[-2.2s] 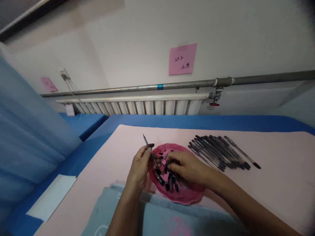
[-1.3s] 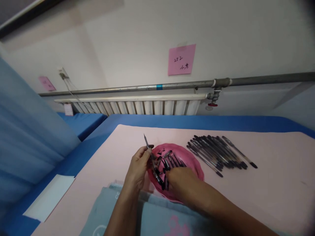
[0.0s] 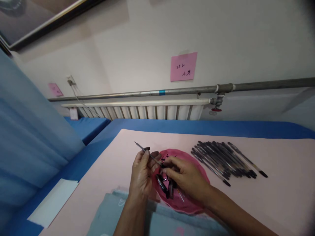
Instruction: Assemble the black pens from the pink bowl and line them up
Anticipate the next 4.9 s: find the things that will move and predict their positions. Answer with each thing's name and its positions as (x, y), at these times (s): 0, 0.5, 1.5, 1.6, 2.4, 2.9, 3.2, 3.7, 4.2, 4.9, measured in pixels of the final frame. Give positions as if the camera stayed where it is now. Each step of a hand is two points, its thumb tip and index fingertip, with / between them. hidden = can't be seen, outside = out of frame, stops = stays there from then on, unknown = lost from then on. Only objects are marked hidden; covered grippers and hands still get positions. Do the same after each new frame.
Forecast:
left hand: (150, 149)/(148, 149) (158, 151)/(155, 155) (158, 151)/(154, 156) (158, 152)/(154, 157) (158, 152)/(154, 158) (158, 152)/(154, 157) (158, 152)/(154, 157) (158, 153)/(155, 157) (158, 153)/(155, 157) (160, 154)/(158, 156)
right hand: (165, 170)/(161, 169) (166, 164)/(164, 165) (167, 166)/(165, 169) (167, 165)/(165, 171) (166, 166)/(166, 171) (166, 166)/(166, 172) (165, 167)/(166, 171) (164, 167)/(166, 173) (165, 167)/(167, 173) (165, 165)/(164, 164)

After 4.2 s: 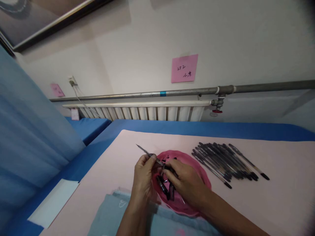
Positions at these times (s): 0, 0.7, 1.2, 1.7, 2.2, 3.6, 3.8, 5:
right hand: (166, 168)/(168, 174) (165, 166)/(165, 165) (165, 165)/(167, 169) (165, 163)/(168, 167) (165, 163)/(167, 167) (164, 168)/(166, 163) (165, 165)/(164, 171) (165, 168)/(166, 173)

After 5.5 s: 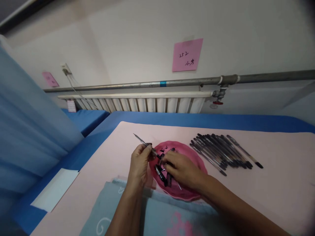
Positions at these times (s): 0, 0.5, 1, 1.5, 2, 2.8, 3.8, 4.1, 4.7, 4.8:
clear pen barrel with refill: (147, 146) (149, 145) (148, 146) (147, 145) (149, 147) (161, 148) (174, 153) (174, 152) (171, 154) (171, 155)
black pen grip: hidden hidden hidden hidden hidden (177, 141) (183, 135) (182, 136) (178, 141) (177, 141)
left hand: (154, 144)/(153, 147) (155, 146)/(155, 145) (154, 146)/(154, 144) (152, 145)/(153, 145) (154, 146)/(155, 145) (168, 152)/(169, 153) (178, 158)/(178, 163) (179, 159)/(177, 164) (177, 154)/(175, 162) (177, 154)/(175, 162)
right hand: (166, 163)/(164, 168) (168, 167)/(164, 170) (171, 158)/(170, 162) (174, 157)/(171, 160) (168, 162)/(170, 165) (178, 140)/(175, 136) (185, 134)/(183, 129) (184, 135)/(183, 130) (178, 141)/(177, 138) (179, 139)/(178, 139)

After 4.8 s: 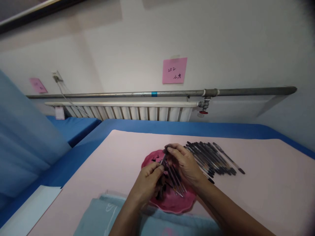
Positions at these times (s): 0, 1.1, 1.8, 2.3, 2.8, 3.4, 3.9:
clear pen barrel with refill: (160, 165) (156, 169) (146, 160) (146, 161) (146, 162) (150, 163) (159, 166)
black pen grip: (166, 151) (160, 156) (148, 149) (148, 150) (148, 150) (153, 152) (162, 157)
silver pen tip cone: hidden hidden hidden hidden hidden (159, 163) (166, 150)
left hand: (166, 164)/(164, 172) (164, 162)/(163, 169) (150, 155)/(149, 165) (150, 154)/(150, 163) (149, 155)/(150, 165) (153, 157)/(151, 168) (162, 161)/(161, 170)
right hand: (167, 149)/(167, 148) (160, 156)/(159, 149) (172, 182)/(170, 188) (168, 181)/(164, 186) (168, 182)/(164, 188) (165, 167)/(160, 166) (169, 148)/(170, 146)

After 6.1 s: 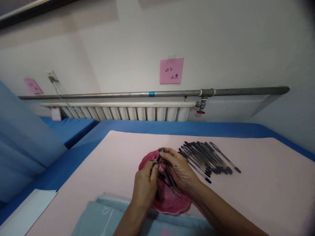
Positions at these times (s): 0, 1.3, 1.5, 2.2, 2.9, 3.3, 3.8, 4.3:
clear pen barrel with refill: (155, 168) (157, 169) (157, 169) (156, 167) (144, 163) (147, 163) (146, 162) (152, 165)
black pen grip: (158, 159) (160, 159) (160, 159) (159, 158) (147, 153) (150, 154) (148, 152) (155, 156)
silver pen tip cone: (161, 153) (162, 153) (162, 154) (162, 152) (149, 147) (152, 148) (149, 146) (158, 150)
black pen cap: hidden hidden hidden hidden hidden (157, 165) (157, 163) (173, 143)
left hand: (157, 165)/(162, 166) (160, 163)/(163, 168) (160, 164)/(163, 168) (157, 164)/(163, 167) (147, 159)/(150, 159) (149, 160)/(152, 159) (153, 159)/(147, 165) (157, 160)/(155, 169)
right hand: (160, 152)/(160, 150) (162, 151)/(162, 151) (161, 152)/(162, 152) (161, 152)/(162, 152) (158, 169)/(156, 171) (160, 166)/(154, 167) (158, 160)/(156, 159) (173, 141)/(175, 144)

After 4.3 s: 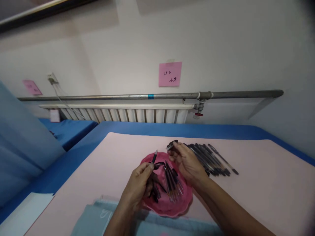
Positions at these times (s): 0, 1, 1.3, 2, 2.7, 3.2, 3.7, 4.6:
clear pen barrel with refill: (151, 167) (154, 165) (188, 149) hidden hidden hidden hidden hidden
black pen cap: (172, 145) (157, 154) (180, 139) hidden hidden hidden hidden hidden
clear empty pen barrel: hidden hidden hidden hidden (162, 171) (149, 177) (148, 180) (153, 169)
black ink refill: hidden hidden hidden hidden hidden hidden (161, 172) (170, 147)
left hand: (156, 162)/(154, 171) (149, 160)/(155, 172) (147, 158)/(153, 169) (146, 158)/(148, 163) (152, 163)/(153, 167) (151, 161)/(152, 165) (154, 162)/(154, 166) (158, 166)/(163, 166)
right hand: (171, 143)/(174, 146) (155, 160)/(155, 161) (185, 146)/(182, 148) (173, 171)/(170, 172) (167, 173)/(161, 169) (166, 174)/(161, 177) (164, 175)/(161, 177) (170, 146)/(172, 145)

